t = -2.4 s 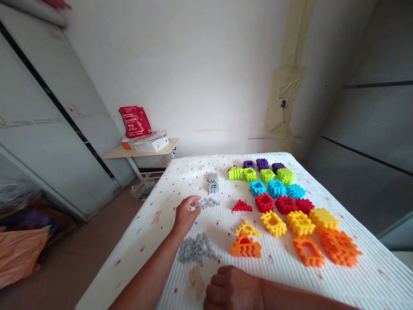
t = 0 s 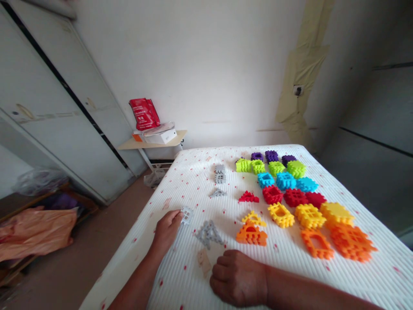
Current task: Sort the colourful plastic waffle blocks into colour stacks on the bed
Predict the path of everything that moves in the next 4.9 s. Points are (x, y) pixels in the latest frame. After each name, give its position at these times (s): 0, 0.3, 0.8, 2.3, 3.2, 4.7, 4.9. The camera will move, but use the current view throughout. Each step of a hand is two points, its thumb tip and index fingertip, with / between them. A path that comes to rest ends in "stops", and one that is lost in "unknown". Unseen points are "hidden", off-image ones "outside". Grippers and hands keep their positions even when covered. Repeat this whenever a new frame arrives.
grey square waffle block: (185, 214) (185, 213) (183, 215) (219, 175) stops
grey triangular waffle block: (208, 233) (208, 233) (208, 233) (208, 233) (209, 233) (202, 203) (210, 194)
left hand: (182, 213)/(184, 213) (176, 215)/(177, 211) (178, 223)/(185, 206) (215, 182)/(220, 168) (206, 236)/(218, 226) (199, 208)/(202, 199) (208, 198)/(212, 187)

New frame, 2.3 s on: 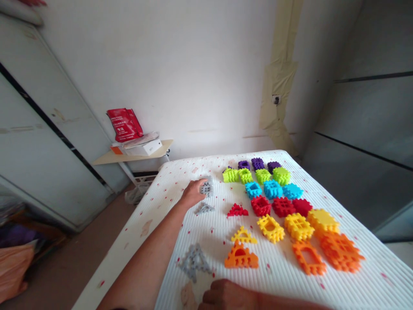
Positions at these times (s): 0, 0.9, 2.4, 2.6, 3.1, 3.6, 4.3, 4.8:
grey triangular waffle block: (195, 261) (196, 260) (187, 223) (196, 210) (203, 207) stops
left hand: (202, 195)/(207, 180) (191, 264)/(205, 250) (184, 230)/(187, 219) (194, 215)/(198, 203) (199, 212)/(203, 200) (200, 210)/(204, 200) (198, 214)/(203, 200) (196, 213)/(203, 199)

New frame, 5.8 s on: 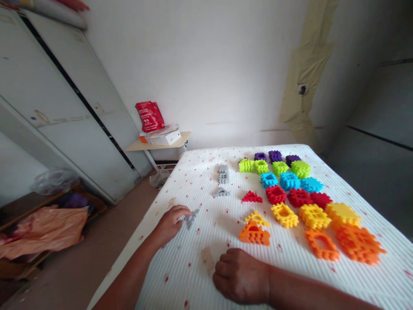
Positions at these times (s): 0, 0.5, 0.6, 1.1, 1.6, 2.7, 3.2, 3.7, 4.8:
grey triangular waffle block: (190, 218) (193, 219) (193, 220) (198, 209) (221, 191) (222, 191) (223, 198) stops
left hand: (178, 223)/(192, 215) (185, 226)/(191, 214) (183, 226)/(190, 213) (189, 216)/(192, 213) (211, 195)/(216, 194) (212, 195)/(217, 195) (202, 194)/(203, 191) (164, 227)/(166, 225) unknown
right hand: (215, 282)/(225, 285) (215, 281)/(225, 285) (215, 281)/(225, 284) (216, 282)/(225, 285) (215, 281)/(224, 283) (215, 282)/(224, 282) (217, 285)/(219, 281) (214, 283)/(220, 285) (376, 212)/(378, 218)

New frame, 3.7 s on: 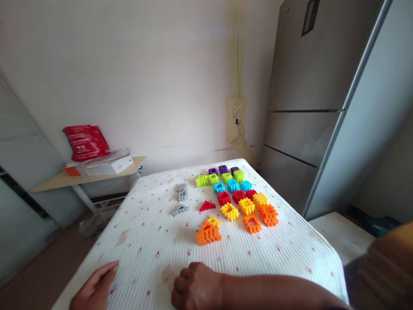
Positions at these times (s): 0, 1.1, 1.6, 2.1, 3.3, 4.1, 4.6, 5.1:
bunch of colourful waffle blocks: (236, 200) (236, 200) (236, 200) (236, 200) (231, 224) (226, 222) (223, 222) (220, 225)
right hand: (176, 301)/(182, 299) (278, 196)/(281, 199) (283, 206)/(285, 212) (284, 203)/(285, 203) (206, 200)/(203, 199) unknown

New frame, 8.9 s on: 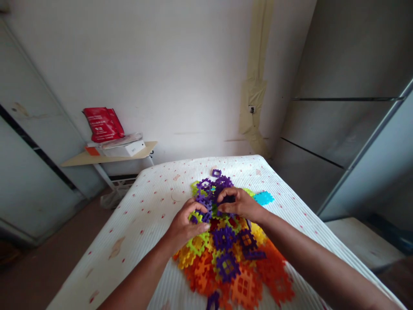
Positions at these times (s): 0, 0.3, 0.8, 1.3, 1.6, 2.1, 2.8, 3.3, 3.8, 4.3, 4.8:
bunch of colourful waffle blocks: (226, 234) (228, 238) (220, 236) (221, 230) (220, 231) (223, 233) (219, 228) (216, 225) (218, 228) stops
left hand: (209, 224)/(206, 214) (204, 235)/(202, 228) (184, 307)/(189, 290) outside/(193, 287) (191, 285)/(187, 250) (207, 292)/(205, 248) (213, 262)/(211, 232) (215, 238)/(197, 210) unknown
right hand: (217, 209)/(220, 206) (221, 216)/(223, 216) (247, 259)/(233, 225) (254, 294)/(237, 267) (237, 265)/(229, 229) (272, 281)/(265, 234) (238, 247)/(234, 212) (215, 229)/(214, 200) (211, 190)/(209, 179) (222, 184)/(223, 177) (250, 193)/(250, 187)

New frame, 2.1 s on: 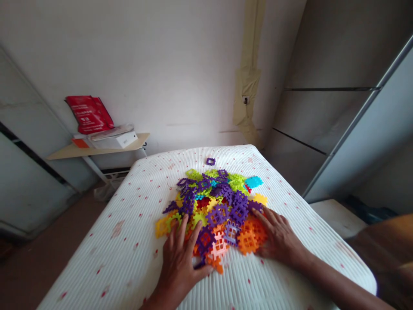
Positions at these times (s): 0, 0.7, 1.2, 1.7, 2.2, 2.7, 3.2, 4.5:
bunch of colourful waffle blocks: (216, 212) (213, 207) (209, 204) (212, 208) (213, 209) (213, 211) (213, 214) (213, 216)
left hand: (202, 259)/(200, 224) (207, 235)/(205, 210) (209, 214)/(192, 192) unknown
right hand: (258, 248)/(254, 211) (229, 222)/(226, 193) (208, 207)/(208, 182) (205, 174)/(203, 165) (215, 170)/(216, 163) (241, 178)/(242, 173) (222, 174)/(229, 171) unknown

